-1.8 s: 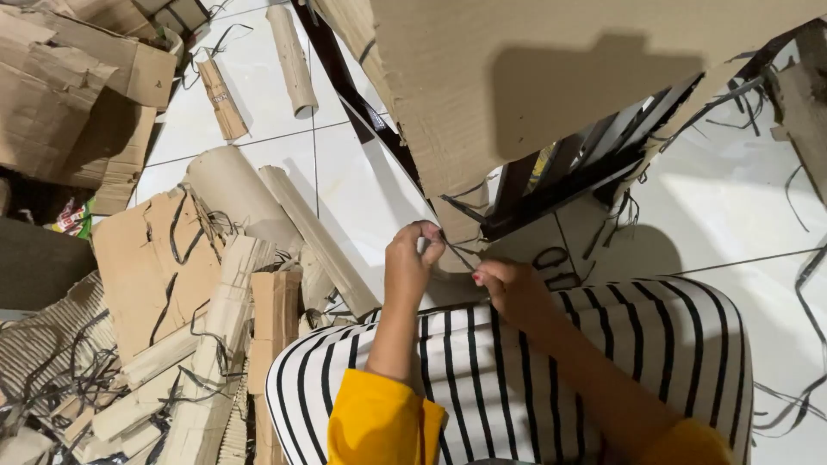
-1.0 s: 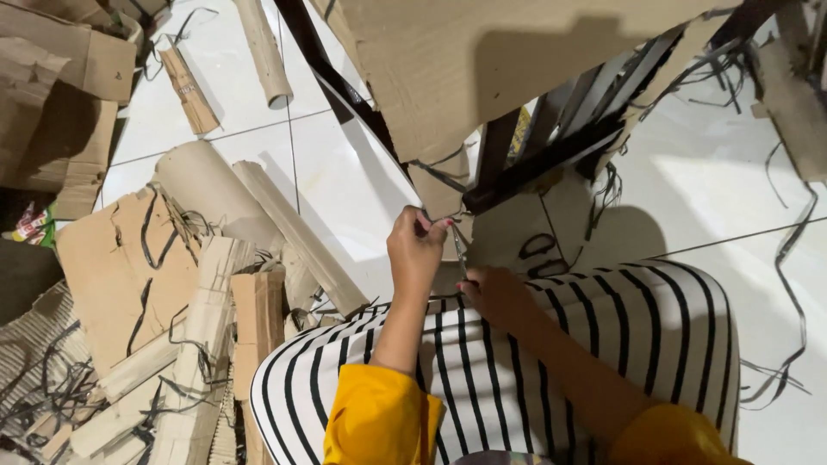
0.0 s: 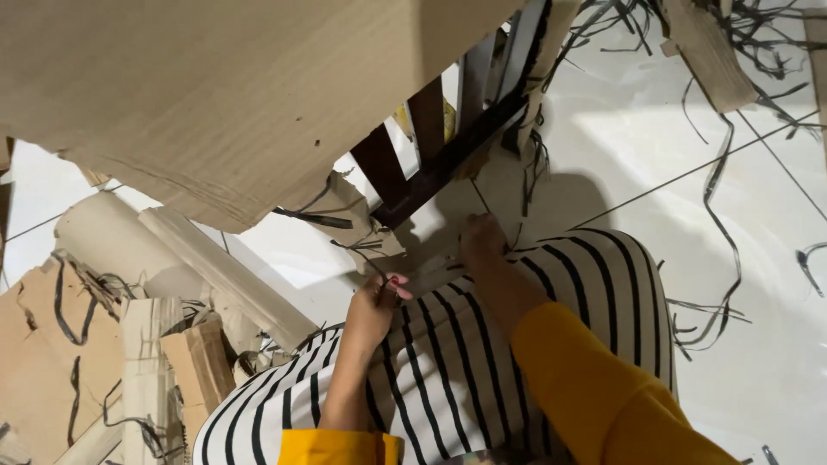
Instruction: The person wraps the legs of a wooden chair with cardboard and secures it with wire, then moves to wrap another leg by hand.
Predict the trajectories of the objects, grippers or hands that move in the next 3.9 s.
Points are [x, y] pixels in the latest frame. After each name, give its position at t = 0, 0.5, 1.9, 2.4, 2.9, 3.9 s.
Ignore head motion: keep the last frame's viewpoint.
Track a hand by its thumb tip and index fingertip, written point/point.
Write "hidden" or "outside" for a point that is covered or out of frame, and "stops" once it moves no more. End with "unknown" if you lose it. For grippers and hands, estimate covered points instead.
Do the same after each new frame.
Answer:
black-handled scissors: [465, 251] [458, 257] [409, 276] [412, 277] [464, 257] hidden
black plastic tying string: [377, 271] [374, 269] [348, 283] [349, 326] [359, 296] [382, 281]
left hand: [391, 284]/[405, 282] [385, 281]/[382, 272] [348, 297]/[363, 307] [347, 325]/[365, 333] [356, 301]/[366, 297] [366, 267]/[371, 272]
right hand: [474, 226]/[471, 235] [477, 247]/[477, 249] [416, 290]/[433, 291] [428, 290]/[456, 297] [483, 252]/[493, 255] [402, 291]/[408, 308]

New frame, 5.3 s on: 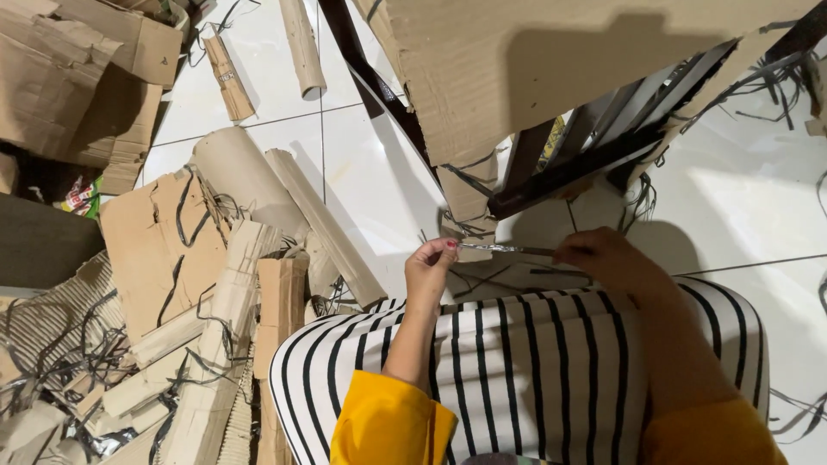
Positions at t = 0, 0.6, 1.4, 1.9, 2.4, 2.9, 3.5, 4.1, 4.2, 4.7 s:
black plastic tying string: [501, 249] [527, 261] [517, 255] [514, 237] [495, 227] [446, 210] [445, 226] [499, 236] [496, 250] [484, 267]
cardboard-wrapped wooden chair: [553, 84] [553, 84] [553, 84] [553, 84] [553, 73] [558, 65] [558, 59] [558, 77] stops
left hand: [455, 243]/[456, 240] [475, 288]/[434, 259] [444, 283]/[437, 278] [419, 261]/[407, 250] [419, 253]/[405, 240] [427, 235]/[413, 212] [427, 233]/[420, 233] [405, 272]/[414, 269] [420, 285]/[420, 285] [491, 278]/[495, 277]
right hand: [556, 245]/[551, 251] [589, 235]/[583, 241] [535, 230]/[532, 237] [522, 236]/[531, 219] [542, 221]/[548, 209] [524, 217]/[528, 226] [513, 215]/[524, 229] [517, 240]/[511, 240] [511, 249]/[508, 248] [491, 284]/[500, 286]

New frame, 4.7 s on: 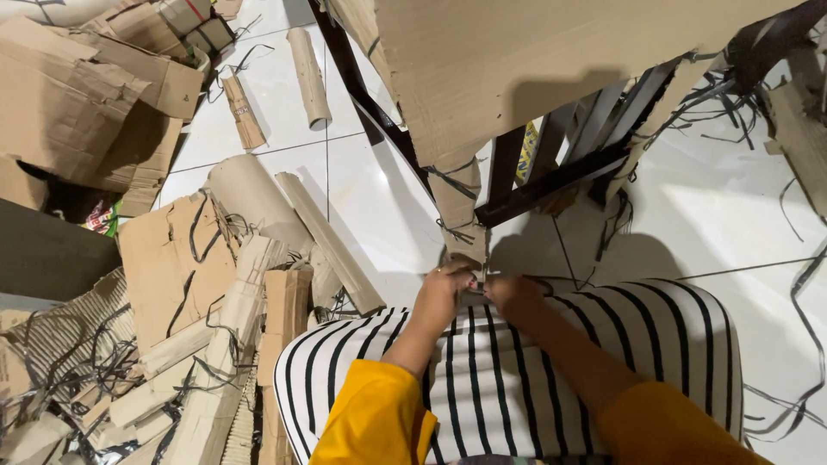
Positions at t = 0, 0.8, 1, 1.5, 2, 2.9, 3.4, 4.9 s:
black plastic tying string: [476, 275] [470, 272] [467, 272] [463, 263] [455, 263] [435, 272] [428, 274] [435, 260]
left hand: [480, 280]/[484, 280] [456, 283]/[472, 266] [448, 280]/[469, 263] [443, 271]/[453, 251] [445, 263]/[444, 251] [372, 252]/[401, 268] [432, 301]/[409, 323] [392, 246]/[397, 233]
right hand: [484, 294]/[493, 296] [476, 270]/[475, 253] [476, 266]/[468, 254] [472, 266]/[471, 259] [467, 269]/[461, 270] [463, 275]/[458, 277] [464, 274]/[461, 268] [456, 273]/[454, 278]

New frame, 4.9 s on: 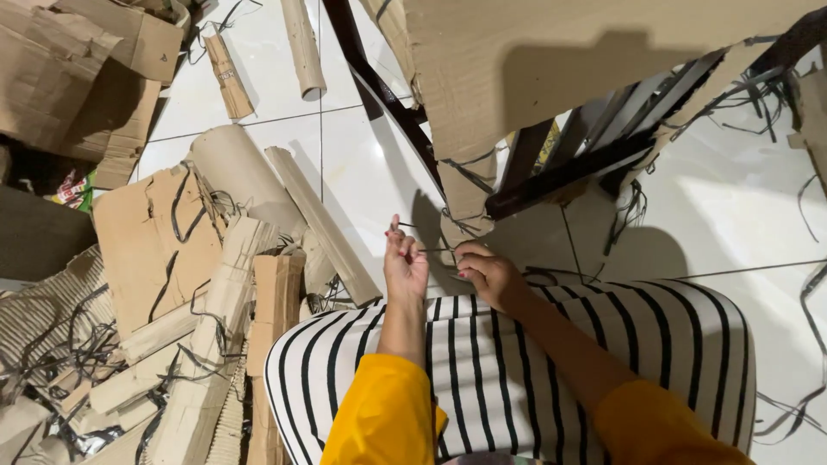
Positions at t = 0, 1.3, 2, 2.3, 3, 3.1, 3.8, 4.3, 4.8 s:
black plastic tying string: [437, 249] [423, 252] [449, 250] stops
left hand: [391, 232]/[396, 218] [360, 240]/[360, 237] [446, 247]/[443, 249] [439, 242]/[437, 248] [451, 256]/[449, 252] [451, 262]/[450, 255] [453, 259]/[456, 248] [454, 255]/[451, 246] [455, 248]/[442, 248]
right hand: [460, 266]/[457, 271] [487, 259]/[474, 257] [473, 260]/[476, 262] [476, 264]/[473, 261] [469, 259]/[467, 260] [465, 261]/[469, 258] [461, 261]/[469, 253] [452, 266]/[457, 258] [454, 256]/[457, 257]

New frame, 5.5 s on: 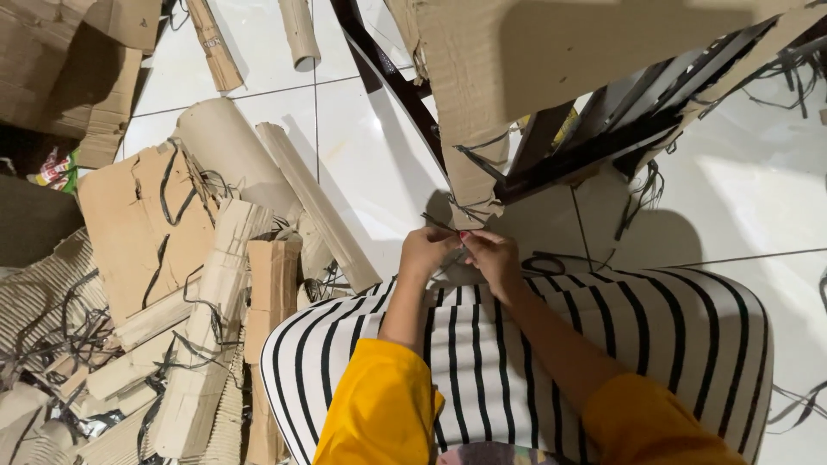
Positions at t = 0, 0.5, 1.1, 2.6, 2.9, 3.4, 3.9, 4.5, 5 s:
black-handled scissors: [538, 265] [538, 265] [538, 265] [515, 263] [513, 265] [533, 275] [512, 286] [511, 286] [508, 292]
black plastic tying string: [454, 235] [459, 242] [457, 236] [459, 259] [454, 262] [457, 261] [459, 274] [456, 278] [446, 285]
left hand: [462, 240]/[453, 235] [454, 240]/[462, 233] [432, 226]/[440, 224] [454, 288]/[449, 290] [445, 293]/[438, 294] [455, 270]/[452, 261] [454, 271]/[455, 267] [454, 273]/[453, 273] [442, 303]/[437, 301]
right hand: [464, 236]/[467, 236] [472, 235]/[468, 236] [476, 241]/[470, 241] [530, 252]/[530, 261] [535, 262]/[537, 264] [566, 291]/[579, 268] [525, 299]/[539, 280] [518, 292]/[532, 280] [508, 311]/[513, 296]

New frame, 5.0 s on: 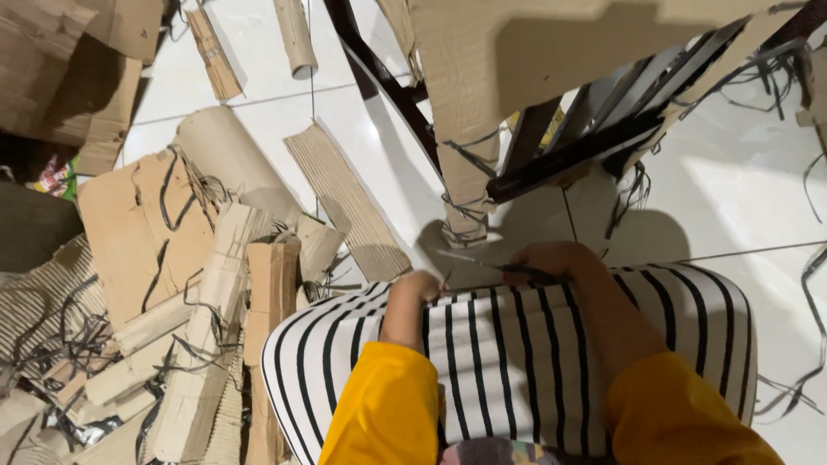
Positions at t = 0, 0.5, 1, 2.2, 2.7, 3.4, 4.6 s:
black-handled scissors: [499, 267] [518, 257] hidden hidden hidden hidden hidden
black plastic tying string: [442, 279] [440, 224] [418, 200] [390, 184] [389, 98] [385, 120] [382, 170]
cardboard-wrapped wooden chair: [545, 70] [545, 70] [545, 70] [566, 27] [569, 37] [533, 18] [483, 36]
left hand: [438, 297]/[433, 295] [440, 241]/[439, 231] [445, 227]/[450, 204] [435, 192]/[441, 182] [420, 144]/[428, 129] [417, 174]/[405, 155] [441, 212]/[427, 190]
right hand: [501, 298]/[507, 286] [536, 269]/[544, 270] [473, 215]/[492, 182] [546, 253]/[571, 221] [532, 255]/[584, 216] [526, 255]/[604, 212] [593, 190]/[618, 172]

